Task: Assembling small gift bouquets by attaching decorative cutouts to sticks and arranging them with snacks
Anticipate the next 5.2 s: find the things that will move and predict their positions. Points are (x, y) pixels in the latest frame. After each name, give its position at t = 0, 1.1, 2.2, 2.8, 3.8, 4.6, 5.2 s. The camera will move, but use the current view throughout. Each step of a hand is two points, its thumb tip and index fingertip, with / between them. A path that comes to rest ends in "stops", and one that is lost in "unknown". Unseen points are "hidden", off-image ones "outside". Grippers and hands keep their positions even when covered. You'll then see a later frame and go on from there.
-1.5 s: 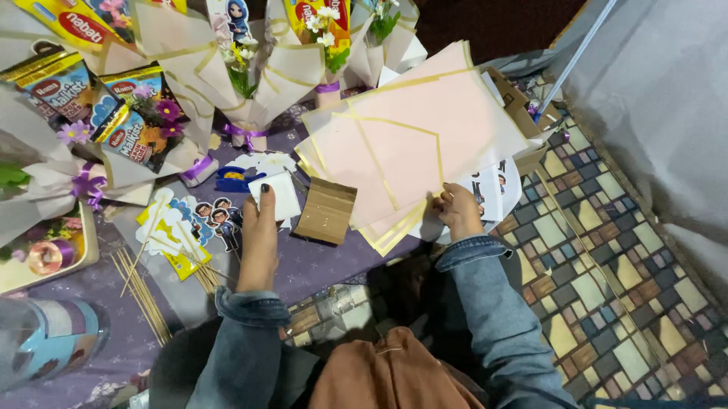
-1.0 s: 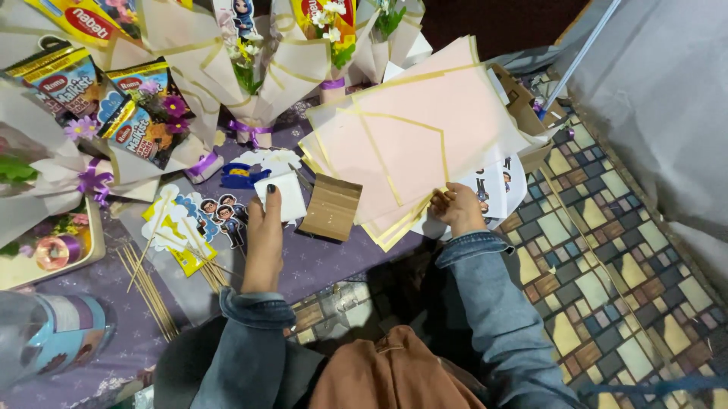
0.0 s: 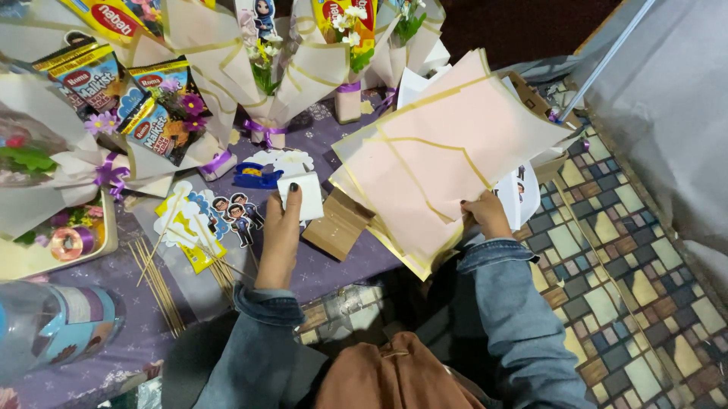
white foam block: (301, 195) (288, 191) (286, 190) (280, 187) (285, 188) stops
creased brown cardboard piece: (337, 225) (303, 259) stops
stack of pink gold-edged wrapping sheets: (444, 159) (434, 160) (428, 154) (438, 156) (461, 158) (460, 157) (477, 158)
white sheet printed with cartoon figures: (514, 193) (514, 193) (514, 193) (514, 193) (514, 193) (414, 103) (413, 78)
small translucent gold-edged sheet: (430, 191) (425, 187) (425, 187) (425, 187) hidden (448, 194) hidden
left hand: (295, 186)/(296, 192) (282, 180)/(277, 186) (282, 179)/(278, 181) (277, 179)/(273, 183) (283, 179)/(276, 181) stops
right hand: (466, 205)/(472, 197) (333, 240)/(342, 223) (348, 188)/(348, 164) (373, 148)/(350, 130) (458, 153)/(454, 162) (391, 175)/(387, 171) (458, 170)/(457, 167)

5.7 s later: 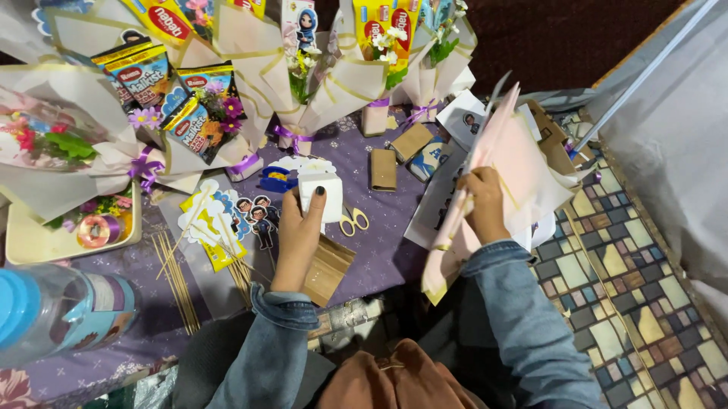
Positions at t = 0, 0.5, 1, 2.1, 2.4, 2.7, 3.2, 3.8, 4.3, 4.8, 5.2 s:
white foam block: (321, 197) (316, 195) (330, 202) (313, 239) (316, 247) (320, 237) (300, 217) (310, 215) (319, 216) (335, 210) (354, 173)
creased brown cardboard piece: (326, 269) (326, 269) (326, 269) (326, 269) (324, 280) (324, 249) (311, 223) (318, 220) (327, 221) (340, 214) (360, 178)
stack of pink gold-edged wrapping sheets: (498, 185) (458, 181) (465, 186) (464, 177) (464, 177) (464, 177) (469, 173) (500, 185) (489, 182) (501, 188) (516, 193)
white sheet printed with cartoon figures: (439, 202) (439, 202) (439, 202) (439, 202) (439, 202) (439, 202) (439, 202) (439, 202) (447, 125) (475, 131) (505, 125)
small translucent gold-edged sheet: hidden (470, 207) (470, 207) (470, 207) (470, 207) (470, 207) (470, 207) (495, 200) (495, 209) (507, 204) (524, 203)
left hand: (325, 188)/(311, 189) (319, 186)/(303, 187) (333, 193)/(319, 192) (337, 237)/(304, 229) (333, 248)/(309, 232) (335, 240)/(317, 228) (315, 216)/(290, 207) (323, 211)/(299, 206) (331, 211)/(307, 207) (352, 205)/(327, 205) (372, 161)/(344, 169)
right hand: (458, 186)/(460, 188) (426, 196)/(425, 154) (377, 251)/(402, 211) (362, 205)/(362, 196) (338, 243)/(344, 240) (340, 220)/(348, 220) (389, 169)/(376, 140) (442, 190)/(431, 192) (418, 190)/(409, 188) (454, 194)/(449, 200) (481, 196)/(472, 200)

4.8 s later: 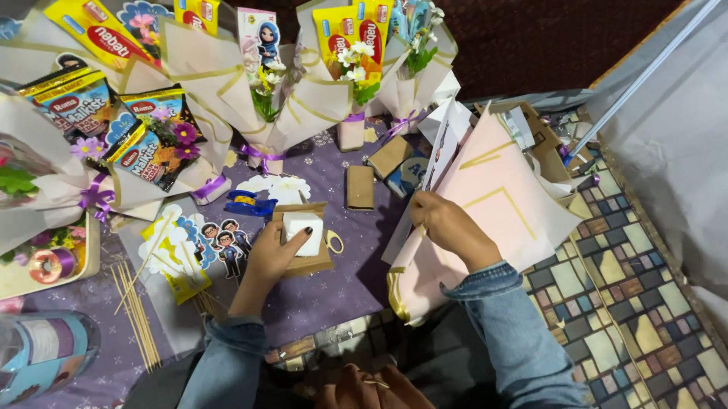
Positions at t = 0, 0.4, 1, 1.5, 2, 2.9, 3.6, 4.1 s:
white foam block: (303, 233) (324, 192) (336, 164) (324, 186) stops
creased brown cardboard piece: (305, 241) (330, 200) (329, 175) (321, 190) stops
stack of pink gold-edged wrapping sheets: (478, 210) (494, 215) (505, 211) (507, 209) (488, 208) (445, 210) (428, 216) (428, 216)
white sheet printed with cartoon figures: (445, 153) (488, 144) (494, 139) (483, 143) (463, 126) (390, 127) stops
cardboard-wrapped foam block: (389, 157) (389, 157) (389, 157) (390, 153) (353, 147) (199, 383) outside (203, 407)
small translucent gold-edged sheet: (483, 227) (501, 227) (508, 224) (514, 223) (493, 225) (468, 233) stops
left hand: (315, 233)/(292, 230) (339, 184)/(311, 190) (382, 183)/(376, 168) (393, 168)/(381, 152) (366, 175)/(349, 137) outside/(200, 377) outside outside/(204, 397)
right hand: (426, 219)/(420, 225) (453, 222)/(443, 227) (455, 220)/(443, 224) (449, 219)/(444, 227) (414, 190)/(414, 200) (353, 213)/(336, 194) (275, 289)/(283, 287) (226, 307)/(234, 304)

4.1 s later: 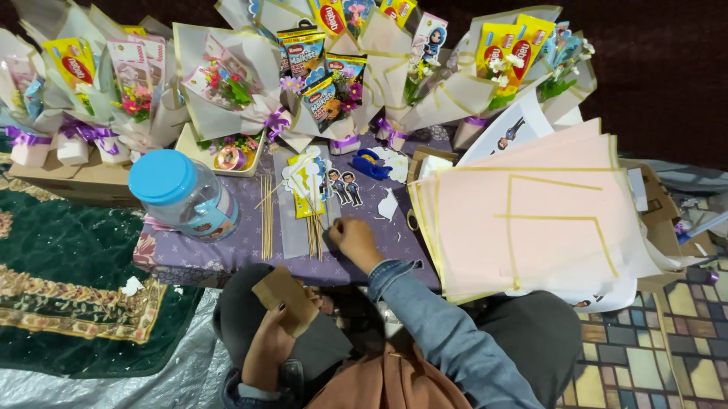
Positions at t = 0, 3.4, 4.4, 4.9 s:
cardboard-wrapped foam block: (286, 301) (288, 289) (283, 296) (302, 285)
small translucent gold-edged sheet: (554, 250) (547, 233) (368, 249) (369, 241)
cartoon figure cutout on a stick: (338, 186) (323, 171) stops
left hand: (285, 307)/(296, 288) (281, 294)/(301, 277) (276, 302)/(295, 281) (297, 285)/(317, 277)
right hand: (332, 229)/(337, 230) (582, 229)/(595, 231) (381, 217)/(383, 211) (371, 224)/(375, 197)

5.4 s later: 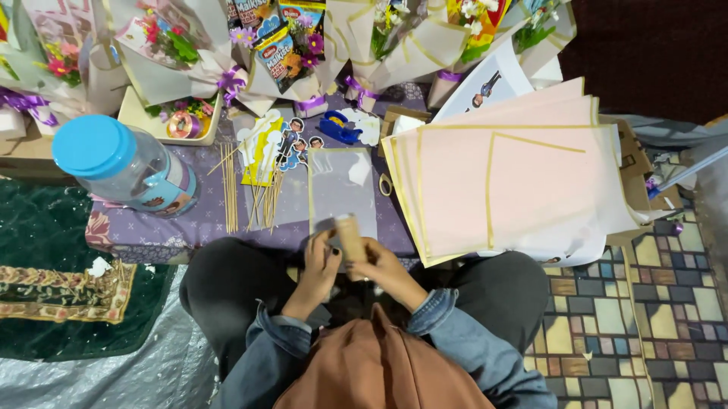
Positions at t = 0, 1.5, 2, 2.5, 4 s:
cardboard-wrapped foam block: (350, 244) (388, 220) (391, 218) (392, 210) (389, 208)
left hand: (342, 252)/(330, 230) (346, 259)/(353, 216) (350, 259)/(352, 219) (349, 258)/(358, 213) (349, 255)/(356, 211)
right hand: (350, 267)/(352, 240) (390, 243)/(398, 211) (390, 240)/(401, 209) (385, 230)/(405, 203) (379, 227)/(404, 201)

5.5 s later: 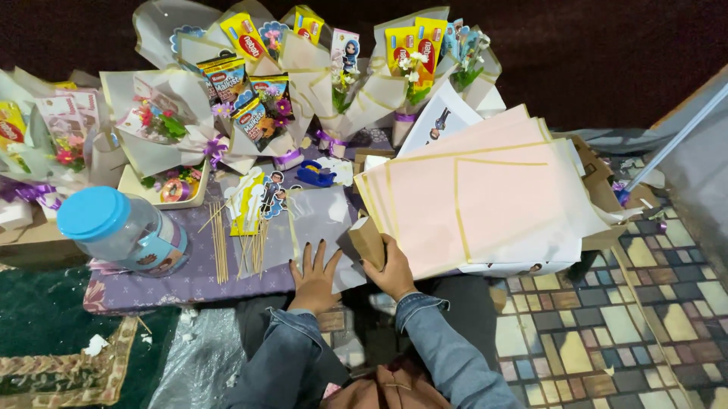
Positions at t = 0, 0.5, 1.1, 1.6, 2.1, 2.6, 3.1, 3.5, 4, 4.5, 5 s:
cardboard-wrapped foam block: (367, 243) (367, 244) (364, 238) (375, 238) (402, 244) (371, 243) (336, 245) (322, 255) (321, 257) stops
small translucent gold-edged sheet: (324, 235) (322, 236) (322, 232) (315, 220) (310, 170) (322, 214) stops
left hand: (340, 293)/(340, 251) (340, 293)/(337, 250) (341, 282)/(336, 251) (313, 254)/(321, 235) (293, 199)/(311, 185) (328, 271)/(337, 239) (322, 280)/(303, 250) (301, 277)/(298, 263) (302, 280)/(295, 266) (299, 277)/(295, 270) (301, 285)/(297, 272)
right hand: (361, 264)/(381, 234) (361, 264)/(381, 236) (359, 255)/(375, 230) (370, 259)/(387, 234) (391, 264)/(413, 238) (368, 266)/(385, 233) (347, 265)/(342, 230) (338, 270)/(325, 239) (334, 273)/(324, 241) stops

